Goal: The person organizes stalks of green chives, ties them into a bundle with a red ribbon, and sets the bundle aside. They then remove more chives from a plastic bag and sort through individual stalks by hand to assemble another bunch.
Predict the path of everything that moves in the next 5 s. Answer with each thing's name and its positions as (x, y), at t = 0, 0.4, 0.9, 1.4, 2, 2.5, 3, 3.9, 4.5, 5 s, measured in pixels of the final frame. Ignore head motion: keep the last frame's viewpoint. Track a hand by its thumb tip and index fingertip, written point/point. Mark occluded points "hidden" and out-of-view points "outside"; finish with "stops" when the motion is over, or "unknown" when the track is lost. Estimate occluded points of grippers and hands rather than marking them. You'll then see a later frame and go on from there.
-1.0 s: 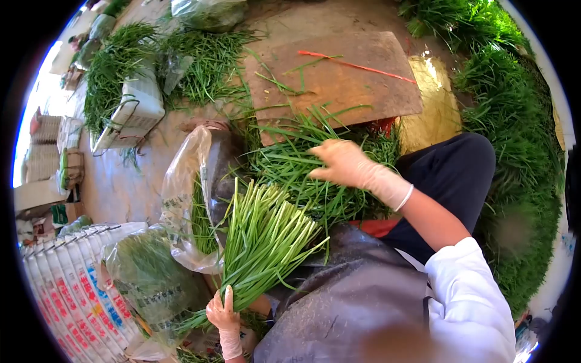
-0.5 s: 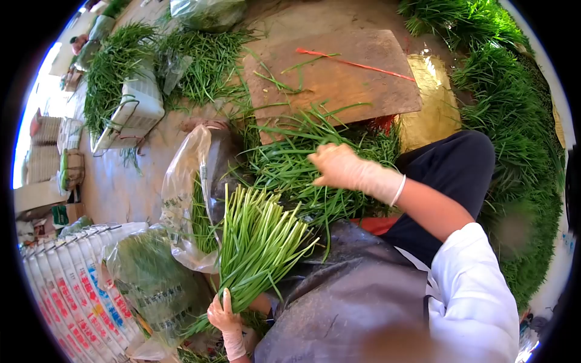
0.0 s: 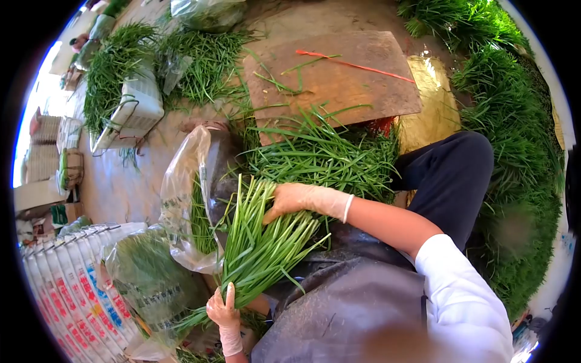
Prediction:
bunch of green chives: (256, 249) (255, 250) (250, 253) (258, 252) (258, 246) (268, 249) (262, 247) stops
left hand: (233, 301)/(226, 283) (230, 301)/(224, 285) (220, 297)/(227, 285) (222, 301)/(221, 283) (228, 299)/(219, 279) (247, 302)/(233, 286) (250, 306)/(236, 287) (244, 306)/(226, 286) (250, 302)/(227, 282) (251, 303)/(228, 282)
right hand: (267, 221)/(264, 208) (292, 158)/(290, 165) (249, 231)/(264, 207) (296, 172)/(311, 164) (286, 211)/(289, 200) (285, 223)/(266, 209) (304, 153)/(286, 147) (272, 223)/(282, 208) (261, 229)/(269, 203) (259, 234)/(258, 230)

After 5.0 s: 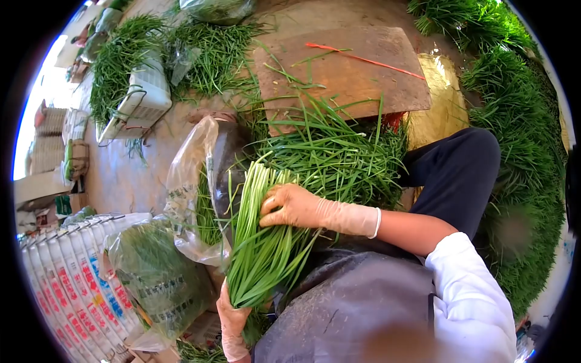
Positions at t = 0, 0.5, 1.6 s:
right hand: (266, 225)/(265, 220) (338, 154)/(338, 147) (317, 163)/(321, 164)

